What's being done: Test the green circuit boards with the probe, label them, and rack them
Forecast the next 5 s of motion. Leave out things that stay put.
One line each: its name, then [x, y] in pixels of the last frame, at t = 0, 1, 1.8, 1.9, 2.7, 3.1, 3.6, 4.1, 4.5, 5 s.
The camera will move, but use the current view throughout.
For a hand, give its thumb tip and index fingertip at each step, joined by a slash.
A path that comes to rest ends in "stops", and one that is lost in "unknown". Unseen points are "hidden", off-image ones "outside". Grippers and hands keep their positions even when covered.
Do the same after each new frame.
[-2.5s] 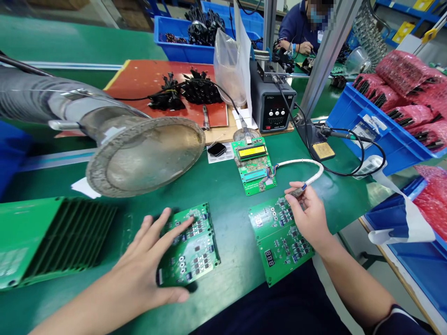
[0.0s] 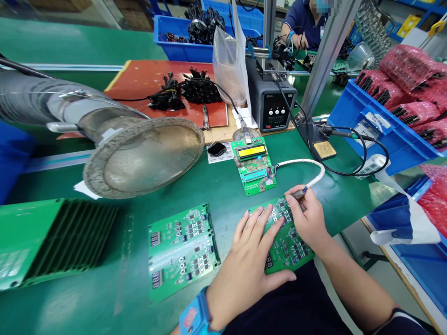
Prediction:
test probe with white cable: [298, 195] [316, 219] [312, 222] [312, 223] [314, 222] [314, 223] [313, 223] [314, 223] [314, 221] [337, 209]
green circuit board: [281, 239] [281, 239] [281, 239] [281, 239] [281, 239] [281, 239] [281, 239] [281, 239] [282, 235] [192, 251]
left hand: [291, 275]/[284, 220] [286, 268]/[286, 220] [287, 268]/[286, 220] [286, 268]/[286, 220] [289, 274]/[286, 219] [289, 269]/[285, 217] [289, 268]/[285, 218] [288, 266]/[284, 217] [288, 267]/[286, 215] [201, 273]/[199, 216]
right hand: [290, 198]/[289, 195] [306, 223]/[304, 217] [303, 228]/[301, 225] [301, 228]/[300, 225] [303, 228]/[301, 224] [304, 228]/[302, 225] [302, 228]/[301, 225] [302, 228]/[301, 225] [302, 227]/[301, 224] [328, 211]/[328, 202]

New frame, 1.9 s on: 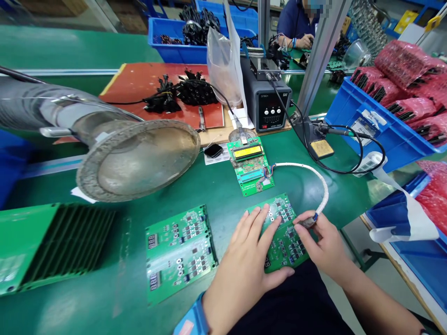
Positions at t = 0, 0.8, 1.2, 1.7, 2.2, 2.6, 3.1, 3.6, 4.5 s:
test probe with white cable: [309, 222] [311, 221] [311, 222] [310, 222] [310, 222] [311, 220] [333, 208] [317, 216] [321, 205]
green circuit board: [279, 235] [279, 235] [279, 235] [279, 235] [279, 235] [279, 234] [188, 253] [174, 257] [174, 257]
left hand: [284, 267]/[283, 219] [287, 273]/[283, 219] [287, 268]/[282, 217] [287, 267]/[282, 217] [286, 265]/[281, 216] [286, 266]/[282, 214] [198, 274]/[194, 217] [254, 285]/[245, 208] [292, 285]/[270, 237]
right hand: [298, 227]/[297, 225] [300, 227]/[298, 224] [301, 227]/[299, 224] [299, 227]/[298, 224] [299, 227]/[298, 224] [299, 226]/[298, 223] [324, 210]/[325, 201] [311, 219]/[310, 212] [315, 205]/[315, 201]

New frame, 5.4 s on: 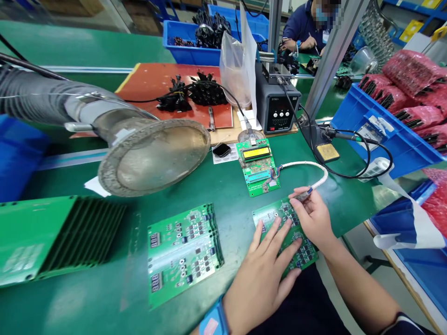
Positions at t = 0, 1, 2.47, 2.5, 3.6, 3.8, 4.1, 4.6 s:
test probe with white cable: [302, 196] [300, 196] [300, 195] [300, 196] [314, 225] [314, 225] stops
left hand: [291, 266]/[303, 242] [297, 266]/[300, 265] [295, 267]/[296, 241] [295, 267]/[297, 240] [293, 266]/[297, 234] [294, 266]/[296, 235] [295, 267]/[297, 232] [313, 282]/[295, 211]
right hand: [293, 201]/[293, 193] [291, 203]/[291, 196] [292, 202]/[291, 197] [292, 202]/[291, 197] [305, 232]/[303, 229] [304, 230]/[303, 230] [305, 232]/[304, 231] [305, 234]/[305, 230]

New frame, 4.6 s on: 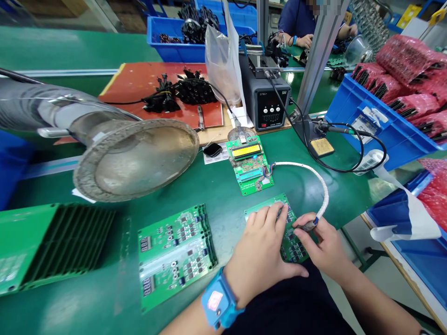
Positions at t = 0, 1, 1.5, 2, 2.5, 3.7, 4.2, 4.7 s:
test probe with white cable: [309, 225] [310, 226] [311, 225] [305, 194] [295, 189] [292, 191] stops
green circuit board: [278, 235] [278, 235] [279, 237] [213, 244] [170, 258] stops
left hand: [306, 279]/[288, 209] [296, 288]/[281, 212] [292, 276]/[283, 210] [228, 273]/[224, 211] [242, 262]/[239, 223] [291, 262]/[281, 221] [288, 257]/[296, 256] [289, 260]/[287, 239]
right hand: [298, 232]/[298, 228] [298, 231]/[297, 229] [300, 229]/[298, 227] [295, 199]/[297, 193] [285, 195]/[285, 188] [283, 197]/[282, 196] stops

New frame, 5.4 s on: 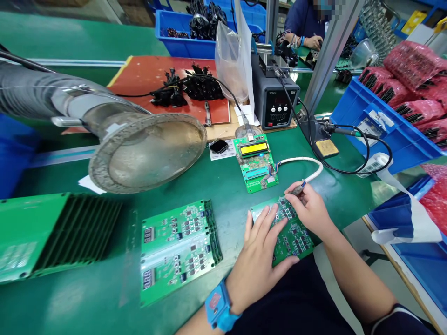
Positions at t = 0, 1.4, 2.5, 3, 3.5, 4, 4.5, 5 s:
test probe with white cable: [298, 190] [314, 216] [311, 219] [311, 219] [310, 219] [310, 220] [312, 218] [319, 203]
green circuit board: [281, 234] [281, 234] [281, 234] [281, 234] [281, 234] [281, 234] [282, 232] [215, 238]
left hand: [293, 254]/[290, 223] [287, 247]/[295, 244] [282, 245]/[295, 241] [279, 244]/[290, 227] [300, 268]/[290, 209] [293, 266]/[291, 209] [295, 264]/[292, 207] [230, 260]/[233, 205]
right hand: [288, 195]/[288, 194] [302, 221]/[301, 219] [301, 225]/[299, 223] [301, 226]/[300, 224] [300, 226]/[299, 223] [301, 226]/[299, 223] [303, 225]/[300, 223] [306, 208]/[305, 204]

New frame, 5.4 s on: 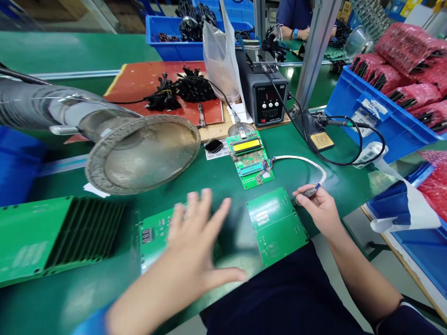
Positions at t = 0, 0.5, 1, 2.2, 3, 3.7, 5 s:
test probe with white cable: [309, 193] [325, 192] [315, 193] [295, 183] [292, 183] [293, 184] hidden
green circuit board: [277, 225] [282, 217] [275, 227] [280, 226] stops
left hand: [244, 269]/[234, 203] [300, 261]/[284, 184] [290, 264]/[264, 218] [291, 243]/[298, 233] [291, 242]/[298, 244] [293, 250]/[281, 208] [295, 253]/[279, 204]
right hand: [298, 197]/[299, 192] [314, 194]/[314, 189] [304, 196]/[304, 193] [286, 187]/[285, 182] [283, 188]/[281, 185] [283, 189]/[282, 186] unknown

